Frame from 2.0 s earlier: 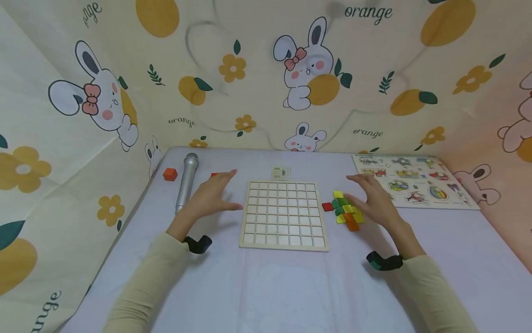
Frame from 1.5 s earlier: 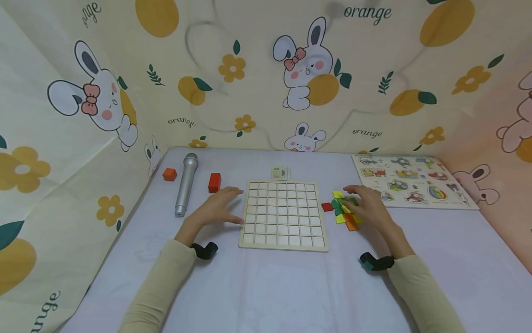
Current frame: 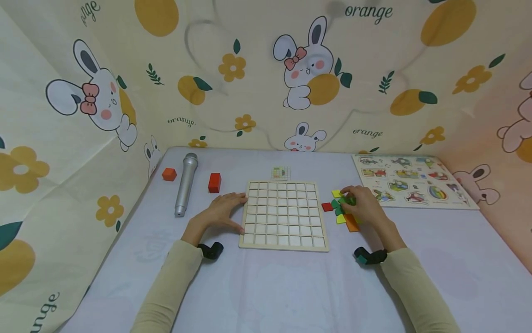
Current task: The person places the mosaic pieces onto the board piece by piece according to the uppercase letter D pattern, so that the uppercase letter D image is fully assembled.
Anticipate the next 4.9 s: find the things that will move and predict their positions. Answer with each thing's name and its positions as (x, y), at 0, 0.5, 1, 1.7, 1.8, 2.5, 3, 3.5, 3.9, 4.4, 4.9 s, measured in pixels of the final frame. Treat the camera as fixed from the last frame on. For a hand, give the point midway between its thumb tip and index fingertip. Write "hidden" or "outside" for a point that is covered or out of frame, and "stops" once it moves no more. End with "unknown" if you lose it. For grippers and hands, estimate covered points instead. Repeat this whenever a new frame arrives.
light green square tile: (343, 201) (339, 195) (305, 189) (269, 191) (266, 192) stops
right hand: (346, 199) (341, 194) (308, 189) (272, 190) (270, 191) (266, 194) (274, 187) (323, 183) (352, 190) (356, 199) (357, 199)

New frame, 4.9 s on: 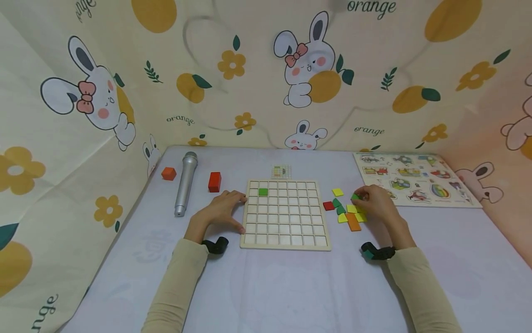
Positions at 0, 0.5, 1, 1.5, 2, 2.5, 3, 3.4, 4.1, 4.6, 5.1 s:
light green square tile: (355, 198) (322, 185) (281, 190) (273, 191) stops
yellow quarter-circle tile: (338, 192) (338, 192) (338, 192) (338, 192) (338, 192) (338, 192) (338, 192) (338, 192) (335, 189) (302, 183) (283, 191)
right hand: (358, 198) (325, 185) (284, 190) (275, 191) (275, 192) (278, 189) (317, 180) (339, 184) (337, 188) (306, 183) (285, 190)

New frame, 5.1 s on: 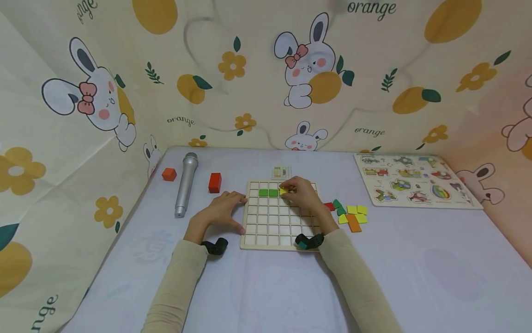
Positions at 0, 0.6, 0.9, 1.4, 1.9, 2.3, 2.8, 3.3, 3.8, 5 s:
dark green quarter-circle tile: (337, 203) (337, 203) (337, 203) (337, 203) (336, 203) (336, 203) (339, 200) (329, 193) (297, 197) (293, 201)
right hand: (286, 190) (286, 192) (288, 191) (323, 188) (338, 202) (340, 201) (342, 199) (332, 193) (300, 197) (319, 195)

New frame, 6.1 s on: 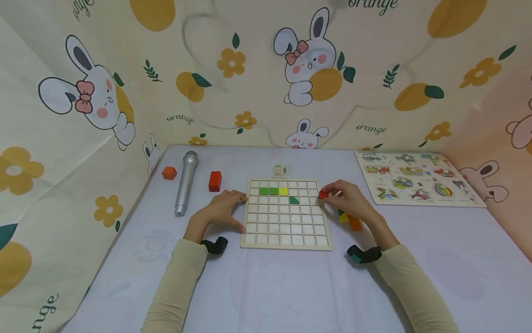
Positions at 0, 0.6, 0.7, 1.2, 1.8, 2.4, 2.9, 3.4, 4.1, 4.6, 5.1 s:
red square tile: (323, 195) (296, 207) stops
dark green quarter-circle tile: (341, 212) (341, 212) (341, 212) (341, 212) (341, 212) (341, 212) (341, 211) (342, 211) (341, 206) (340, 203) (311, 210)
right hand: (327, 196) (302, 208) (301, 209) (300, 210) (313, 199) (344, 204) (343, 208) (345, 209) (343, 204) (342, 205) (314, 212)

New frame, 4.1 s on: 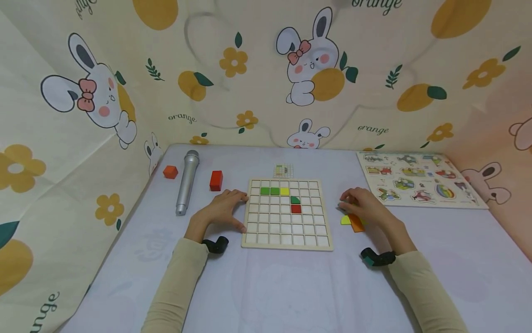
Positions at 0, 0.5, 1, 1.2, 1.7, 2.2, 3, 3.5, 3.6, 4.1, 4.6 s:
dark green quarter-circle tile: (343, 206) (341, 204) (312, 211) (303, 213) (299, 218) stops
right hand: (345, 204) (343, 205) (315, 212) (306, 215) (304, 213) (302, 220) (301, 218) (317, 205) (326, 203) (349, 212) (347, 220)

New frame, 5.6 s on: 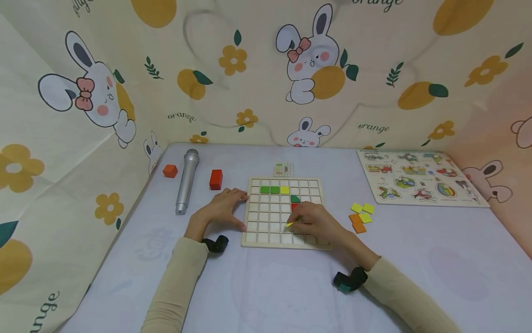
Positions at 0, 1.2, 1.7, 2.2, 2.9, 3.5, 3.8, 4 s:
orange square tile: (360, 228) (360, 228) (360, 228) (360, 228) (358, 226) (346, 219) stops
right hand: (296, 225) (291, 228) (300, 216) (342, 199) (357, 222) (348, 219) stops

